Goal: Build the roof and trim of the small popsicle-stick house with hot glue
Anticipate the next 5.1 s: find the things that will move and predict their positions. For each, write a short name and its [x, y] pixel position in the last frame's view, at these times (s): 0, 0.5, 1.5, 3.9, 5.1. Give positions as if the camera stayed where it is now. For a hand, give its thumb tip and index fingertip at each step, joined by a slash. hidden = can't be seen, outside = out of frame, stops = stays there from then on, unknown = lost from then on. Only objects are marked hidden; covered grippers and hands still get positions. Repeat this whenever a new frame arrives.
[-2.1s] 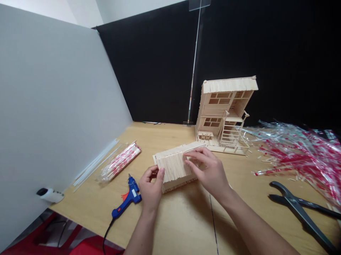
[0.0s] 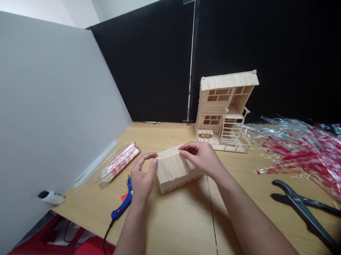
small popsicle-stick house: [180, 171] [180, 171] [180, 171] [173, 155] [171, 155]
left hand: [156, 159]/[156, 156] [156, 160]/[155, 156] [150, 163]/[147, 156] [165, 192]/[167, 188] [169, 182]/[161, 174]
right hand: [181, 152]/[178, 151] [182, 152]/[178, 151] [196, 141]/[195, 138] [200, 149]/[193, 154] [195, 140]/[189, 141]

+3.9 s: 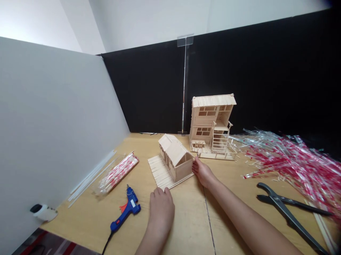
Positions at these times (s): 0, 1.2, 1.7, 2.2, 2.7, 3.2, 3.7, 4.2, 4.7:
left hand: [165, 199]/[167, 196] [168, 189]/[160, 182] [171, 195]/[161, 182] stops
right hand: [195, 157]/[189, 162] [191, 149]/[185, 150] [192, 145]/[192, 145] [180, 145]/[182, 144] [180, 145]/[181, 146] [180, 146]/[180, 146] [180, 146]/[180, 147] [179, 146]/[180, 148] [179, 145]/[185, 150]

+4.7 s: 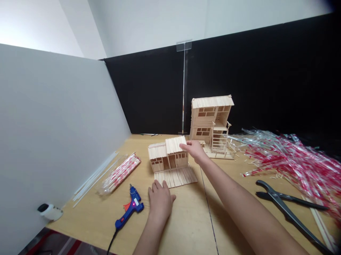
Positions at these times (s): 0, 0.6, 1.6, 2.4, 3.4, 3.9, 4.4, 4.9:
wide wooden-stick roof panel: [176, 145] [171, 148] [165, 151] [171, 154] [187, 212] stops
left hand: [172, 195]/[163, 181] [172, 195]/[164, 181] [168, 193]/[164, 182] [171, 139]/[171, 139] [171, 163]/[172, 167] [182, 162]/[183, 159] [187, 152]/[185, 144] [189, 156]/[186, 146]
right hand: [180, 144]/[186, 149] [172, 149]/[172, 147] [162, 155]/[165, 155] [171, 155]/[171, 152] [194, 178]/[197, 177] [189, 146]/[185, 143] [182, 139]/[177, 136] [180, 136]/[174, 137]

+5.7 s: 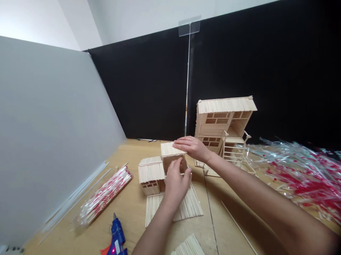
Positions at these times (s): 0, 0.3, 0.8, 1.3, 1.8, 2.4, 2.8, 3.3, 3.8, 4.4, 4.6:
left hand: [188, 168]/[184, 158] [183, 153]/[181, 153] [183, 149]/[181, 155] stops

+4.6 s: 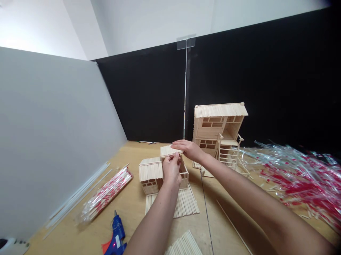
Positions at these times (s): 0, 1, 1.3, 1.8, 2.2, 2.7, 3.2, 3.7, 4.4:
right hand: [177, 149]/[170, 148] [180, 141]/[177, 142] [172, 149]/[172, 143] [173, 150]/[172, 142] [172, 150]/[172, 139] [172, 149]/[172, 135] [173, 149]/[172, 134] [172, 148]/[172, 137] [172, 150]/[173, 150]

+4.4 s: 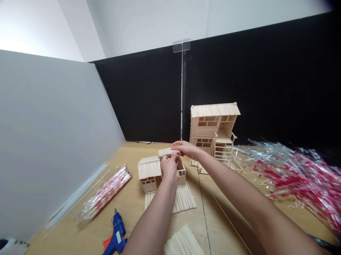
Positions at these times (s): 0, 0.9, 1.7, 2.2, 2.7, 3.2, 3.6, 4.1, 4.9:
wide wooden-stick roof panel: [184, 243] [184, 243] [184, 243] [184, 243] [184, 243] [184, 243] [186, 249] [185, 245] [177, 194]
left hand: [177, 149]/[173, 154] [180, 159]/[176, 159] [161, 155]/[162, 154] [162, 154]/[165, 154] [161, 153]/[164, 155] [148, 194]/[148, 184] outside/[171, 235] outside/[171, 232] [166, 211]/[154, 185]
right hand: [170, 149]/[171, 149] [173, 143]/[173, 151] [174, 154]/[174, 152] [175, 155]/[174, 154] [176, 151]/[174, 152] [181, 189]/[182, 185] [192, 235]/[189, 222] [193, 236]/[191, 226] [186, 197]/[187, 184]

